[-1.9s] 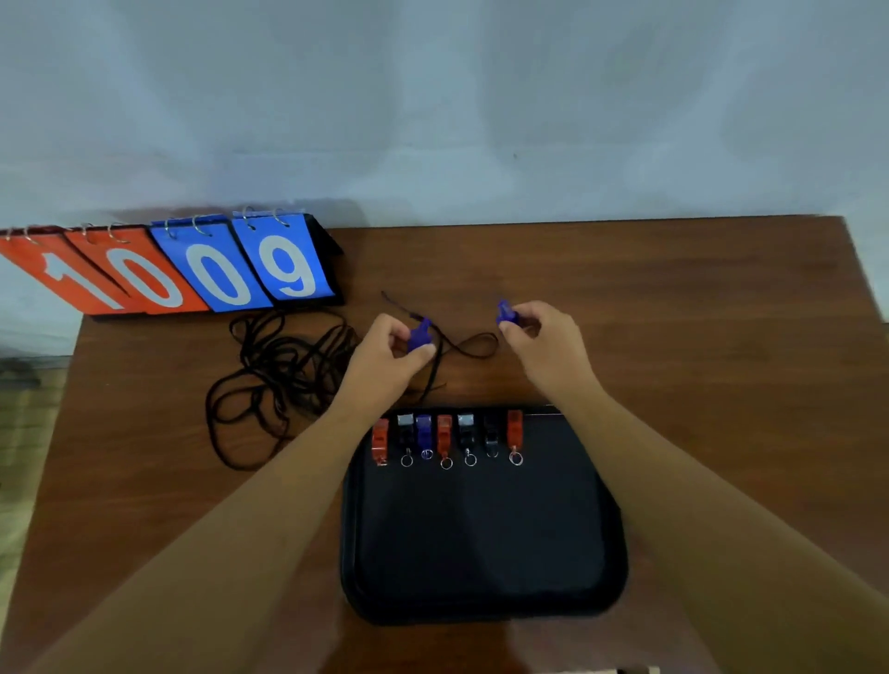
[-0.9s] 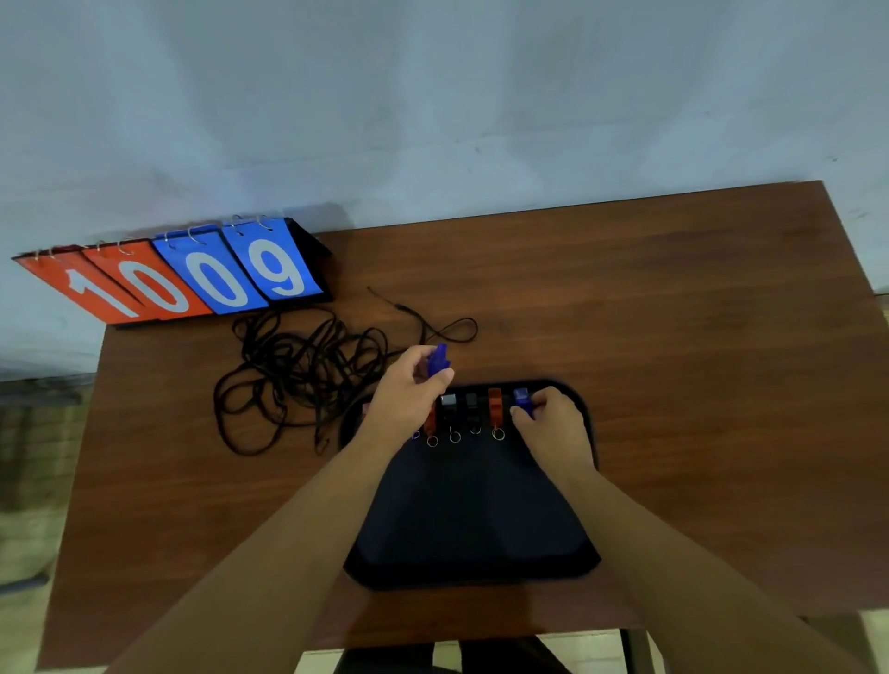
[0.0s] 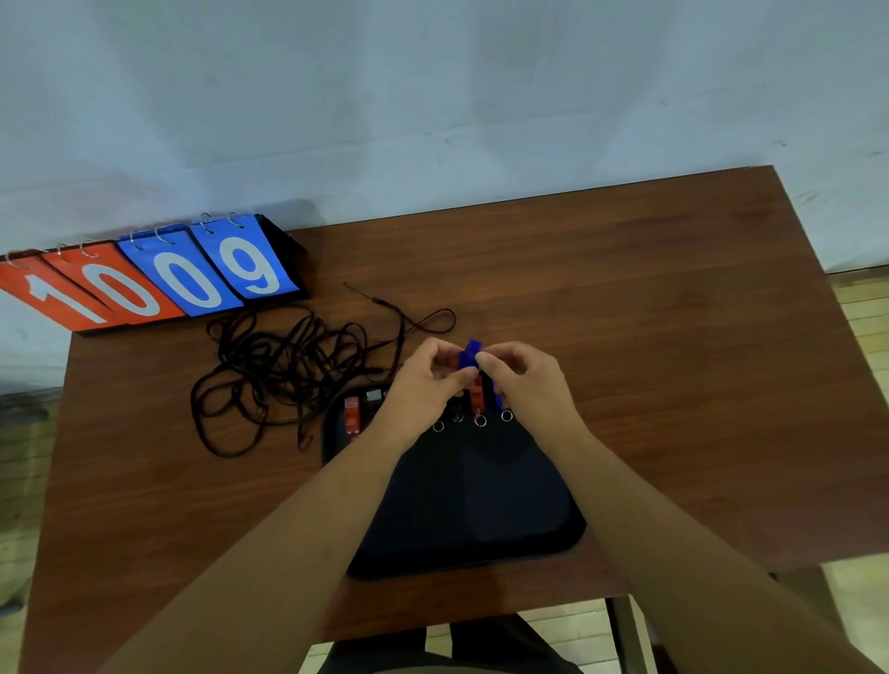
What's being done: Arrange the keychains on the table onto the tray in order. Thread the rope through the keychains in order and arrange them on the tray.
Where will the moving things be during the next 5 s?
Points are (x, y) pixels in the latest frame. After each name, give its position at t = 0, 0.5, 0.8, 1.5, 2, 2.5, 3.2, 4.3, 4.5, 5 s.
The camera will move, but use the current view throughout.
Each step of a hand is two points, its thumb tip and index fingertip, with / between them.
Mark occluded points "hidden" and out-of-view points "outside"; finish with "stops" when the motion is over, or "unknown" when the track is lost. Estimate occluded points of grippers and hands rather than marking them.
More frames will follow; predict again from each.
purple whistle keychain: (469, 356) (521, 373) (532, 390) (526, 380) stops
black lanyard cord: (413, 322) (413, 322) (413, 322) (413, 322) (406, 323) (396, 310) (326, 270) (392, 290) (392, 271) (410, 228)
left hand: (476, 370)/(468, 356) (484, 362)/(479, 355) (425, 356)/(430, 355) (424, 357)/(429, 360) (326, 345)/(335, 342) (302, 369)/(306, 352) (295, 282)/(299, 299) (328, 268)/(344, 261) (309, 257)/(319, 260) (208, 283)/(222, 325)
right hand: (484, 354)/(479, 353) (525, 367)/(526, 364) (532, 390)/(540, 381) (520, 382)/(536, 377) (419, 335)/(426, 317) (382, 345)/(385, 340) (321, 257)/(319, 261) (391, 304)/(370, 243) (357, 285)/(367, 309) (646, 191)/(626, 206)

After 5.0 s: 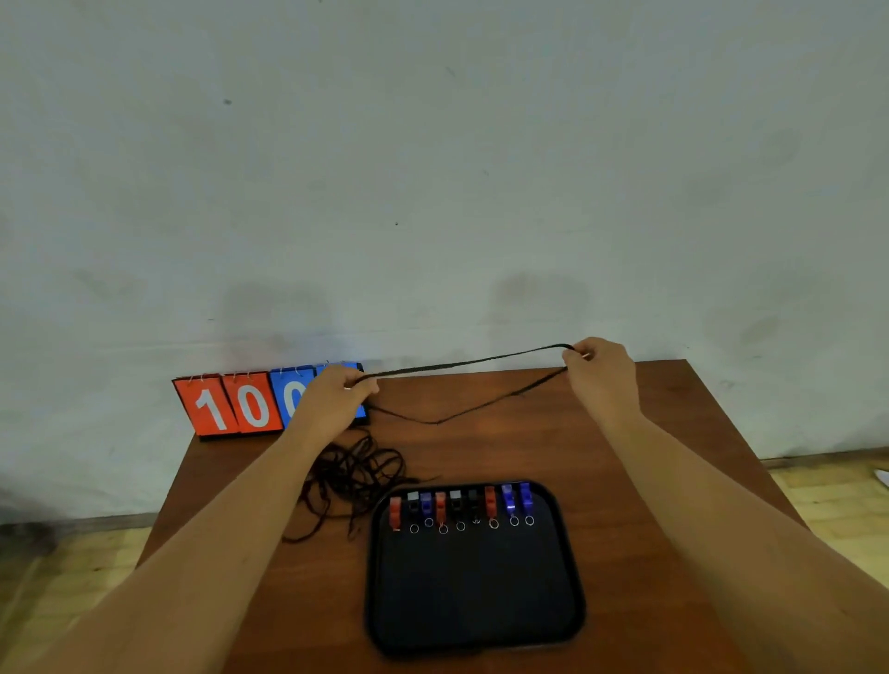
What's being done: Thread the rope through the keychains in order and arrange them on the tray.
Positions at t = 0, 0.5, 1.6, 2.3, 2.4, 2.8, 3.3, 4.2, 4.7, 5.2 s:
black lanyard cord: (465, 364) (460, 433) (456, 477) (465, 538) (466, 541) (463, 534) (463, 539) (435, 544) stops
black lanyard cord: hidden hidden hidden hidden hidden hidden hidden (357, 465) (340, 466) (344, 438)
left hand: (374, 378)/(376, 398) (425, 368)/(435, 387) (409, 467)/(412, 478) (386, 537)/(391, 542) (385, 541)/(389, 545) (386, 536)/(387, 537) (389, 540)/(385, 533) (333, 483)/(333, 466) (320, 472)/(323, 452) (344, 449)/(350, 452)
right hand: (572, 350)/(565, 357) (532, 410)/(525, 411) (506, 475)/(501, 485) (545, 533)/(540, 530) (546, 534)/(545, 533) (539, 528)/(538, 525) (539, 527)/(535, 520) (368, 472)/(378, 474) (350, 471)/(350, 472) (343, 420)/(343, 418)

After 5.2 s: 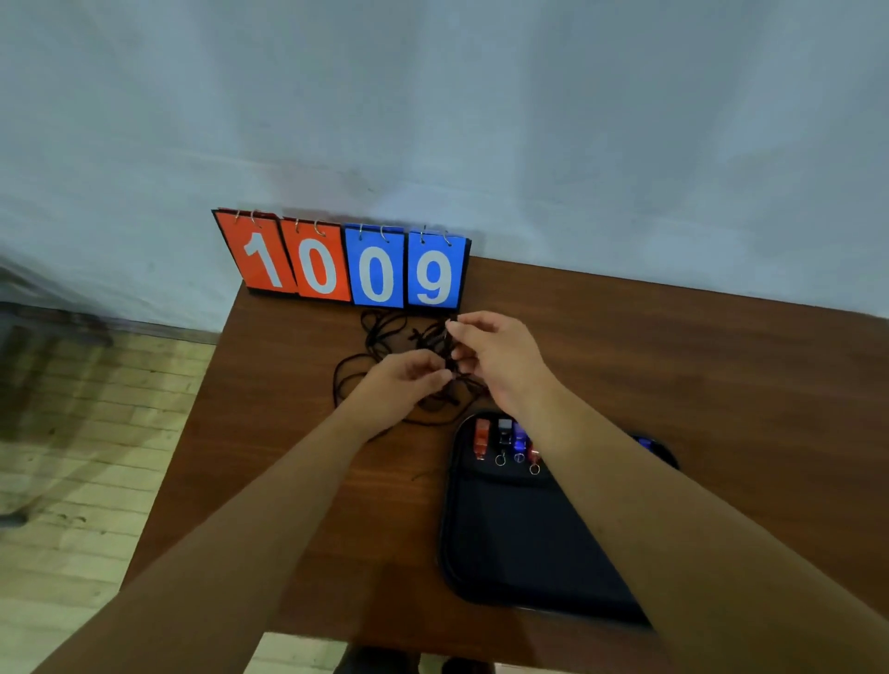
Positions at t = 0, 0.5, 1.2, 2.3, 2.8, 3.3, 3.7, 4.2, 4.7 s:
black lanyard cord: (450, 356) (468, 348) (480, 306) (490, 304) (535, 332) (542, 299) (529, 320) (521, 301) (494, 307)
left hand: (449, 371)/(454, 375) (447, 321)/(455, 342) (440, 254)/(454, 280) (474, 236)/(483, 247) (456, 311)/(428, 280) (428, 277)/(445, 295) (462, 306)/(455, 258) (465, 274)/(468, 303) (409, 278)/(419, 304)
right hand: (450, 328)/(448, 323) (488, 340)/(475, 325) (479, 326)/(469, 331) (464, 352)/(454, 333) (576, 310)/(555, 324) (574, 300)/(571, 317) (519, 292)/(520, 306) (511, 316)/(516, 312) (546, 311)/(537, 324)

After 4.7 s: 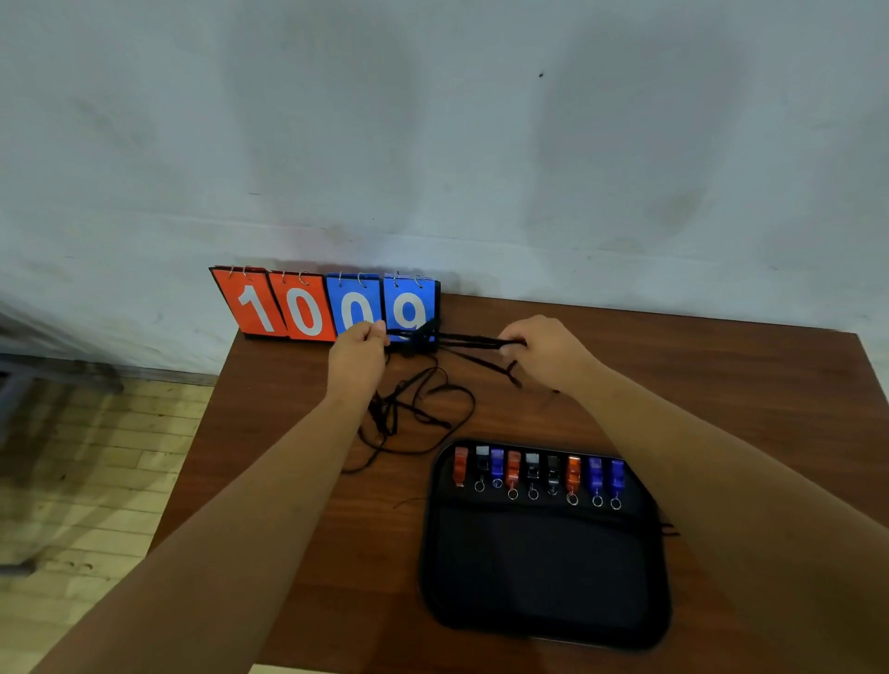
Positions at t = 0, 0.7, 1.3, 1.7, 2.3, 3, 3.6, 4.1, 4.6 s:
black lanyard cord: (456, 342) (478, 336) (469, 345) (490, 357) (533, 394) (593, 410) (541, 507) (528, 518) (529, 512)
left hand: (378, 320)/(388, 343) (454, 336)/(445, 318) (408, 332)/(416, 356) (392, 361)/(398, 375) (509, 412)/(511, 402) (568, 409)/(593, 424) (488, 513)/(492, 515) (441, 518)/(443, 519) (437, 506)/(438, 508)
right hand: (503, 343)/(497, 355) (479, 339)/(483, 366) (510, 351)/(503, 365) (544, 343)/(524, 362) (566, 382)/(540, 400) (657, 451)/(635, 466) (638, 543)/(630, 551) (650, 556)/(632, 544) (649, 542)/(641, 532)

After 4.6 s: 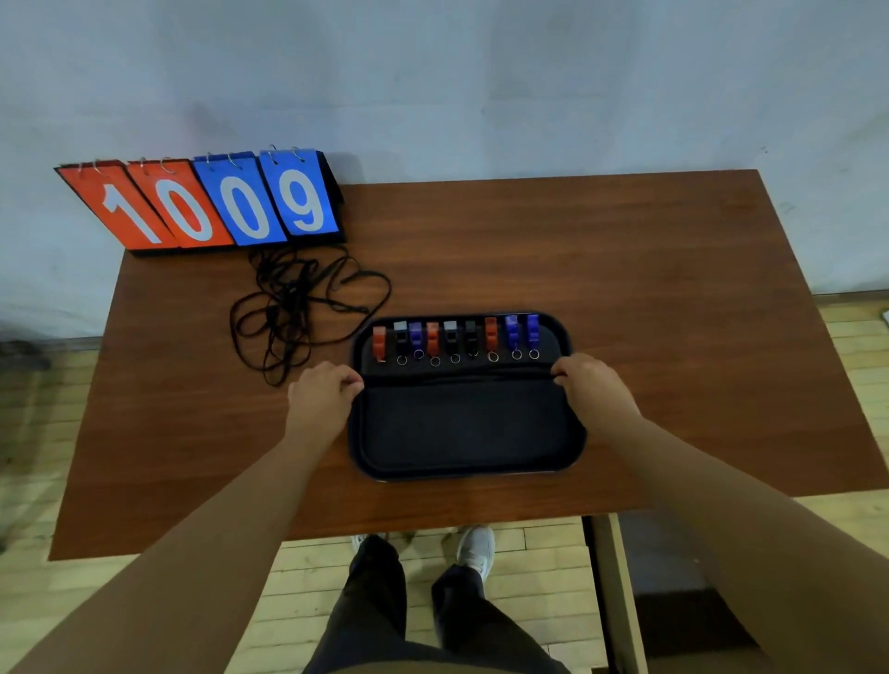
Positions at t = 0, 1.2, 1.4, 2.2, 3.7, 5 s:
black lanyard cord: hidden hidden hidden (364, 288) (354, 169) (404, 155)
left hand: (358, 381)/(360, 384) (363, 384)/(359, 381) (337, 368)/(337, 367) (333, 297)/(336, 285) (328, 122)/(340, 120) (336, 93)/(394, 145)
right hand: (562, 378)/(557, 373) (567, 384)/(565, 369) (545, 356)/(545, 347) (389, 282)/(396, 274) (356, 160)/(354, 112) (399, 155)/(411, 192)

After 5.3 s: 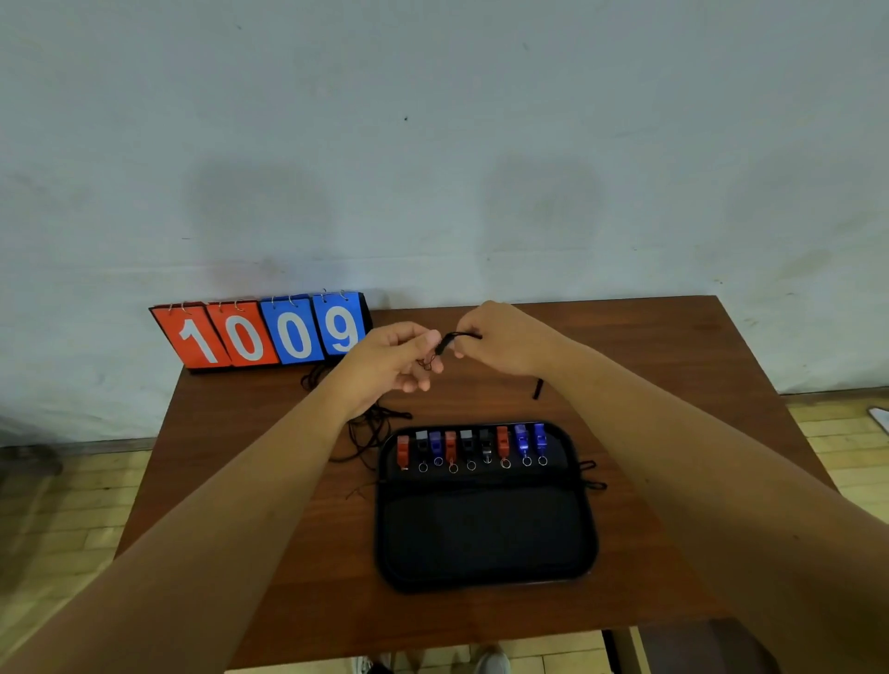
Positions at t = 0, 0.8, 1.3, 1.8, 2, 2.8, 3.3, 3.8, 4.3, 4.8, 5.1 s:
black lanyard cord: (454, 338) (488, 427) (504, 483) (487, 503) (485, 497) (480, 498) (460, 502) stops
black lanyard cord: hidden hidden hidden (388, 413) (388, 413) (388, 413) (388, 413) (388, 413) (386, 413) (377, 359) (387, 338)
left hand: (439, 340)/(443, 350) (434, 427)/(445, 436) (422, 491)/(426, 494) (398, 514)/(401, 510) (394, 506)/(399, 497) (389, 501)/(391, 493) (371, 467)/(368, 461) (354, 410)/(356, 402) (357, 406)/(361, 395) (383, 371)/(384, 370) (354, 357)/(350, 370)
right hand: (455, 339)/(465, 360) (539, 422)/(531, 427) (592, 476)/(582, 477) (585, 501)/(570, 494) (581, 496)/(571, 489) (569, 490)/(565, 483) (530, 453)/(532, 444) (420, 409)/(423, 398) (408, 416)/(410, 411) (384, 356)/(384, 355) (430, 323)/(429, 324)

